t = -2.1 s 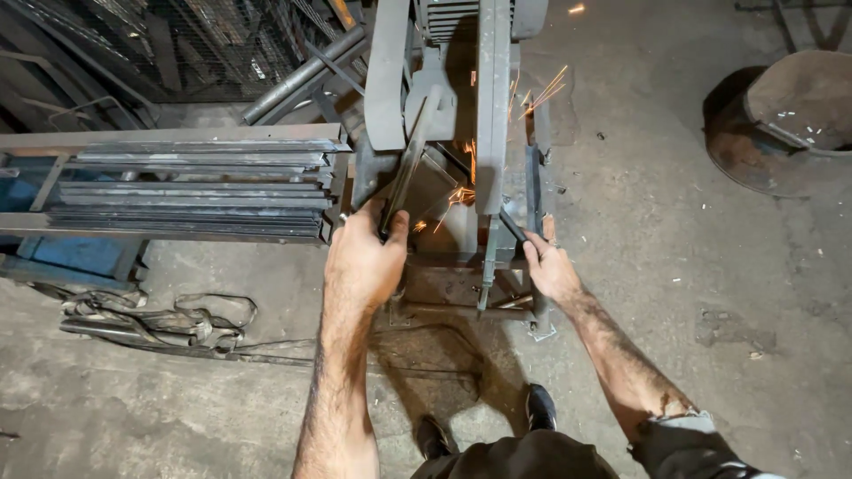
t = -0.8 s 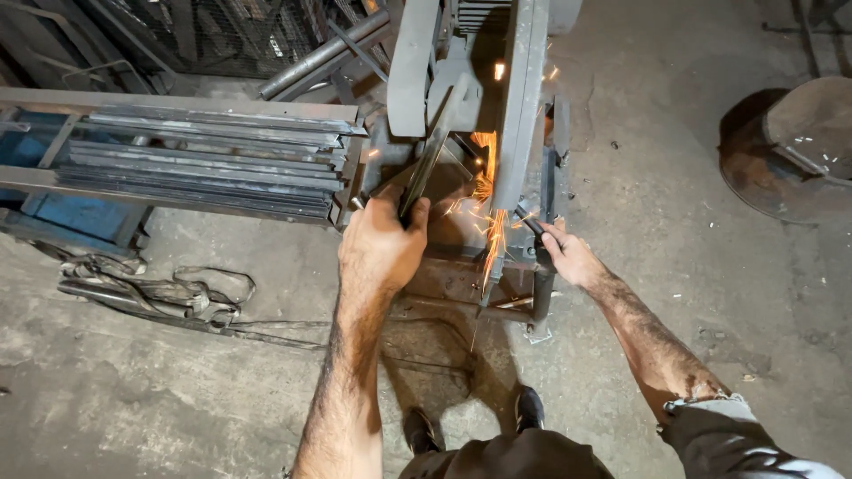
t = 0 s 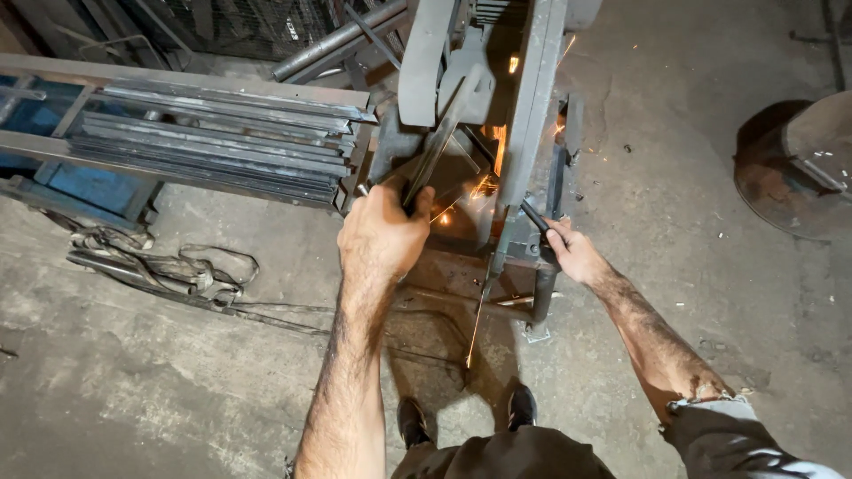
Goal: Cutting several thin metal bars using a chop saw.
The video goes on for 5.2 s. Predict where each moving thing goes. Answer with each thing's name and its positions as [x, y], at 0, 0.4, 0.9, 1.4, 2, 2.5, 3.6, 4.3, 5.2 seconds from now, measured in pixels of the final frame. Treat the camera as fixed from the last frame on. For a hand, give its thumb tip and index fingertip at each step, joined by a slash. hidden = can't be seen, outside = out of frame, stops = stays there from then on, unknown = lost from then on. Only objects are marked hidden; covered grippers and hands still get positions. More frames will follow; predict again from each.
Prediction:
left hand: [428, 191]/[408, 188] [427, 191]/[408, 189] [430, 192]/[404, 199] [433, 184]/[399, 197] [437, 191]/[398, 204] [436, 189]/[396, 202] [436, 188]/[398, 204] [435, 192]/[399, 208] [435, 196]/[401, 218]

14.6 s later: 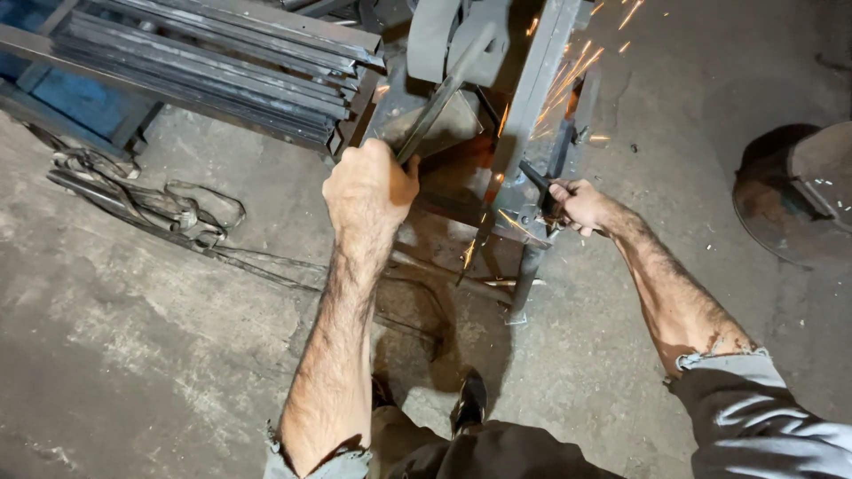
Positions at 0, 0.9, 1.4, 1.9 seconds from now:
left hand: [418, 158]/[381, 168] [418, 163]/[382, 176] [417, 166]/[383, 179] [413, 175]/[382, 186]

